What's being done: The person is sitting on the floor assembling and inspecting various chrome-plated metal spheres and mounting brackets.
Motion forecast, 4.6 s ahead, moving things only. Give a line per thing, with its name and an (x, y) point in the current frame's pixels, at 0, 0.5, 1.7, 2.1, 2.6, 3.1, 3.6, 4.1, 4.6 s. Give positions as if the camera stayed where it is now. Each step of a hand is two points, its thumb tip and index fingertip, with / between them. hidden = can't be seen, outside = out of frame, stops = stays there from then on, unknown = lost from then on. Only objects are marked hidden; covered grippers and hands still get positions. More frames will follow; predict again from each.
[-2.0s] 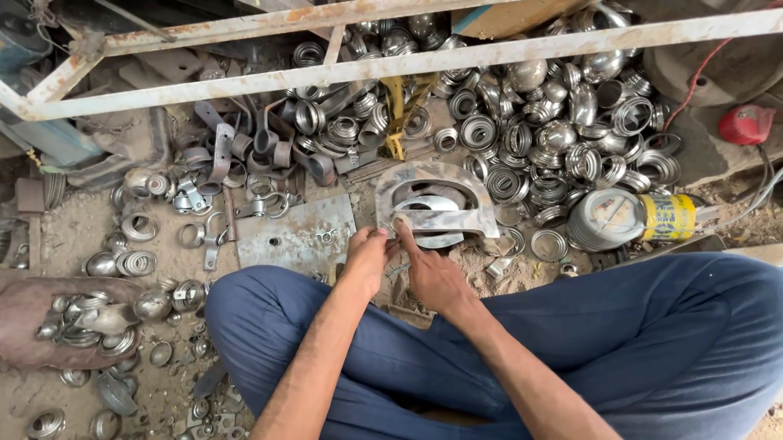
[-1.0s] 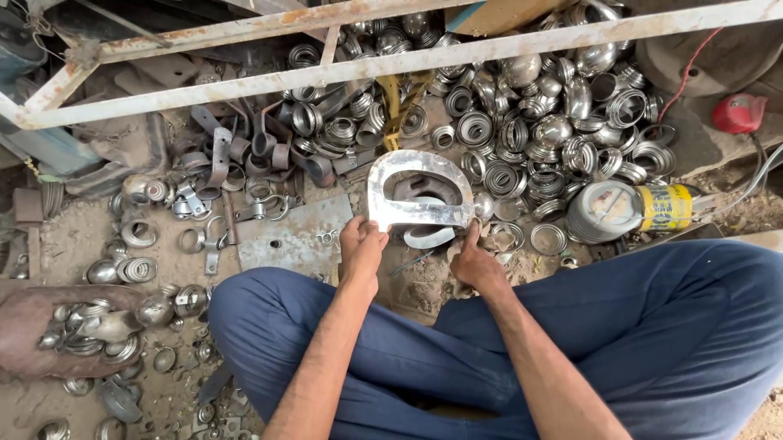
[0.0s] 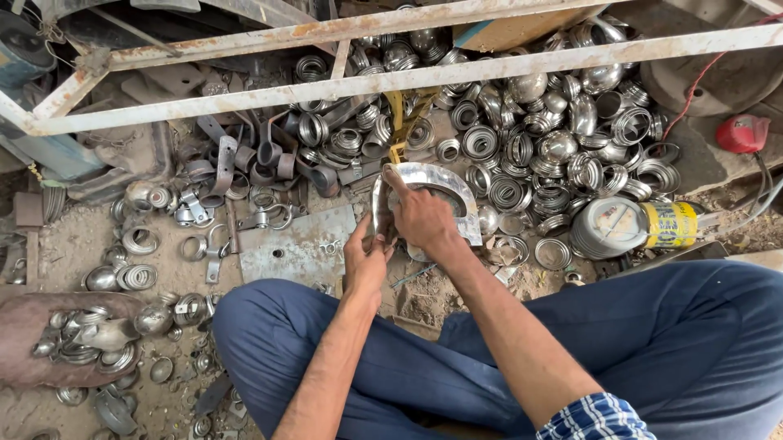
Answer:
shiny metal letter D: (426, 204) (423, 199) (384, 118) stops
shiny metal letter S: (422, 249) (422, 249) (422, 249) (408, 238) (405, 242) (404, 237) (416, 177) (424, 171) (426, 175)
small beige polishing rag: (391, 178) (427, 169) (492, 225) (488, 221) (486, 219) (467, 234) (479, 220) (526, 178) (515, 186)
left hand: (382, 234)/(372, 211) (384, 233)/(375, 208) (395, 206)/(376, 185) (396, 240)/(387, 215) (409, 243)/(403, 221) (415, 226)/(420, 219) (431, 198)/(434, 180) (414, 191)/(424, 176) (412, 190)/(422, 176)
right hand: (409, 201)/(397, 164) (428, 191)/(432, 167) (504, 227)/(494, 204) (485, 213)/(482, 211) (482, 220)/(481, 208) (454, 253)/(463, 236) (479, 224)/(469, 211) (503, 168)/(517, 145) (481, 189)/(501, 159)

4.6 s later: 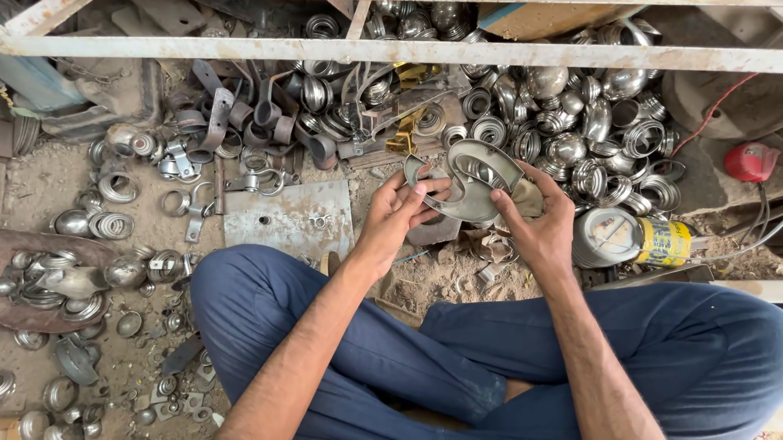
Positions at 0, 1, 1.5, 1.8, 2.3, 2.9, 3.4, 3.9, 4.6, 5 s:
shiny metal letter S: (465, 181) (433, 180) (450, 165) (448, 196) (425, 180) (432, 187) (449, 209) (436, 196) (452, 215) (436, 199)
small beige polishing rag: (527, 197) (490, 226) (496, 233) (494, 233) (483, 218) (492, 213) (483, 215) (479, 218) (483, 209) (515, 196)
left hand: (419, 184)/(431, 170) (444, 218)/(459, 196) (356, 165)/(336, 134) (385, 172)/(380, 148) (377, 173)/(396, 177) (396, 181)/(406, 167) (435, 199)/(440, 184) (418, 189)/(422, 175) (437, 203)/(442, 188) (409, 189)/(415, 175)
right hand: (492, 195)/(517, 166) (468, 216)/(467, 221) (487, 202)/(479, 208) (483, 217)/(485, 220) (470, 217)/(466, 196) (464, 212)/(480, 179) (468, 212)/(475, 196) (469, 214)/(473, 193) (495, 194)/(502, 187) (524, 189)/(524, 176)

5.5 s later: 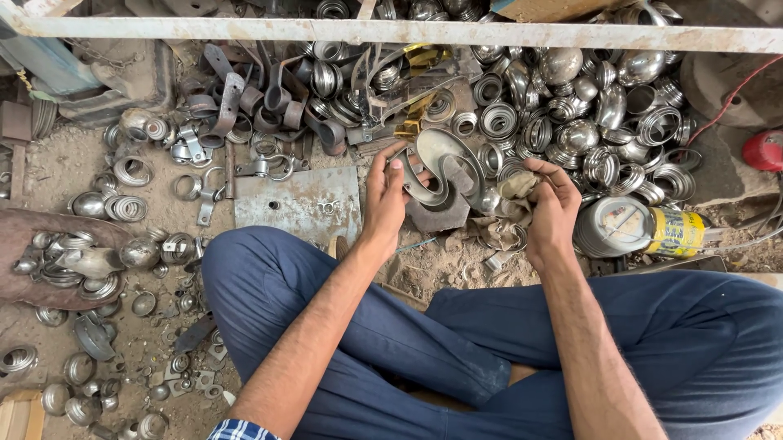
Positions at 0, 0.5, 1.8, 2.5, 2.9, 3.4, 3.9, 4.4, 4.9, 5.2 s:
shiny metal letter S: (440, 169) (398, 159) (439, 167) (447, 167) (448, 166) (448, 169) (452, 171) (453, 171) (461, 170) (466, 176)
small beige polishing rag: (517, 188) (489, 222) stops
left hand: (395, 163)/(404, 147) (359, 161)/(361, 146) (388, 159)/(399, 145) (404, 169)/(405, 146) (405, 170)/(400, 151) (406, 165)/(401, 152) (407, 165)/(407, 151) (402, 164)/(408, 165) (409, 169)/(413, 162) (413, 173)/(419, 165)
right hand: (536, 187)/(524, 163) (490, 215)/(495, 182) (495, 187)/(482, 199) (501, 184)/(488, 197) (499, 185)/(490, 199) (497, 190)/(489, 188) (499, 192)/(490, 198) (497, 196)/(498, 184) (509, 184)/(509, 170) (521, 176)/(518, 167)

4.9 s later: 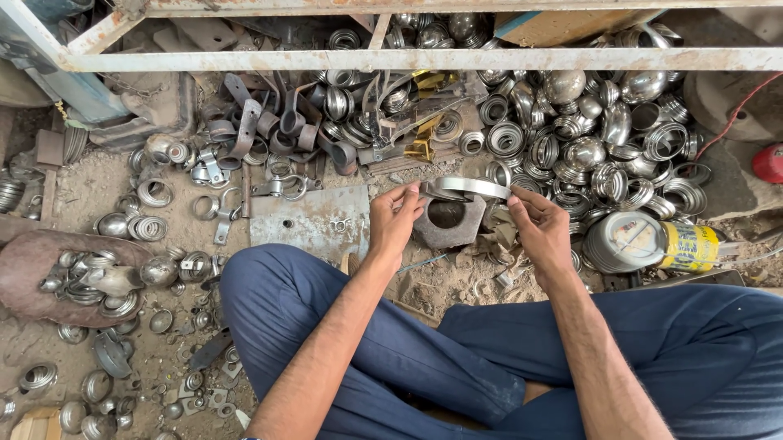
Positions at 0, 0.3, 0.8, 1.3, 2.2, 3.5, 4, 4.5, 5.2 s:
shiny metal letter S: (465, 189) (471, 195) (474, 192) (471, 199) (470, 197) (460, 210) (459, 193) (476, 208) (450, 205)
left hand: (415, 190)/(419, 183) (419, 193)/(425, 186) (424, 193)/(425, 188) (430, 202)/(425, 187) (429, 204)/(429, 193) (428, 211)/(421, 192) (424, 215)/(425, 208) (406, 207)/(397, 186) (421, 215)/(424, 197)
right hand: (513, 202)/(512, 189) (523, 195)/(521, 185) (518, 192)/(529, 168) (505, 206)/(513, 193) (500, 203)/(513, 192) (485, 216)/(497, 197) (496, 192)/(506, 174) (499, 214)/(502, 193) (477, 206)/(477, 188)

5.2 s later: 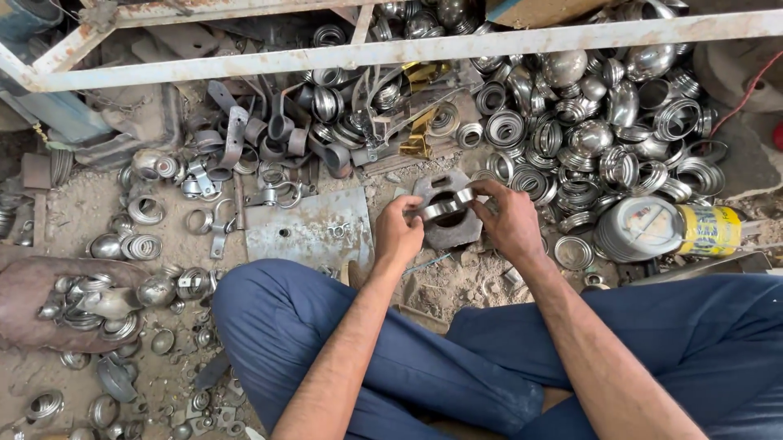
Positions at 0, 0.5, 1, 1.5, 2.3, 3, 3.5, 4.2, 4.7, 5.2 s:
shiny metal letter S: (445, 205) (447, 206) (455, 204) (454, 206) (468, 194) (463, 199) (475, 192) (452, 202) (488, 199) (473, 200)
small beige polishing rag: hidden hidden hidden hidden (529, 173) (494, 184) (498, 191) (474, 190) (506, 201) (488, 186)
left hand: (416, 217)/(419, 198) (427, 230)/(424, 220) (432, 224)/(431, 212) (431, 228)/(431, 207) (453, 199)/(444, 190) (460, 209)/(448, 196) (458, 205)/(442, 188) (440, 194)/(421, 186) (477, 214)/(465, 188) (470, 216)/(463, 199)
right hand: (473, 206)/(472, 187) (470, 209)/(470, 186) (486, 203)/(484, 184) (481, 206)/(480, 186) (550, 175)/(561, 151) (500, 196)/(506, 164) (508, 192)/(516, 167) (483, 193)/(484, 196) (499, 204)/(496, 195) (486, 208)/(501, 170)

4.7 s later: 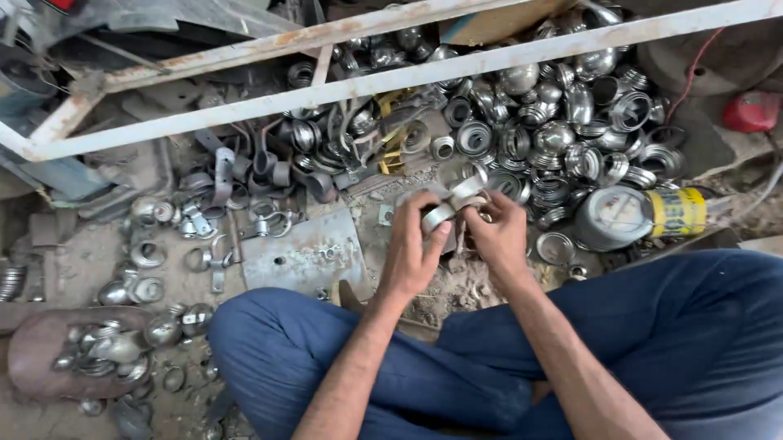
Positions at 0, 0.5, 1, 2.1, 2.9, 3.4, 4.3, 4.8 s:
shiny metal letter S: (453, 203) (436, 206) (429, 205) (431, 212) (429, 209) (424, 216) (435, 215) (425, 207)
small beige polishing rag: (473, 203) (449, 191) (448, 187) (436, 196) (440, 191) (431, 205) (447, 203) (440, 210)
left hand: (440, 219)/(428, 196) (434, 222)/(428, 206) (427, 215)/(424, 199) (419, 216)/(419, 203) (416, 220)/(413, 204) (404, 213)/(407, 200) (408, 212)/(407, 207) (394, 212)/(394, 225)
right hand: (465, 206)/(462, 198) (450, 212)/(457, 175) (447, 209)/(463, 171) (441, 218)/(447, 181) (441, 214)/(458, 169) (449, 216)/(442, 192) (445, 206)/(444, 192) (442, 211)/(440, 193)

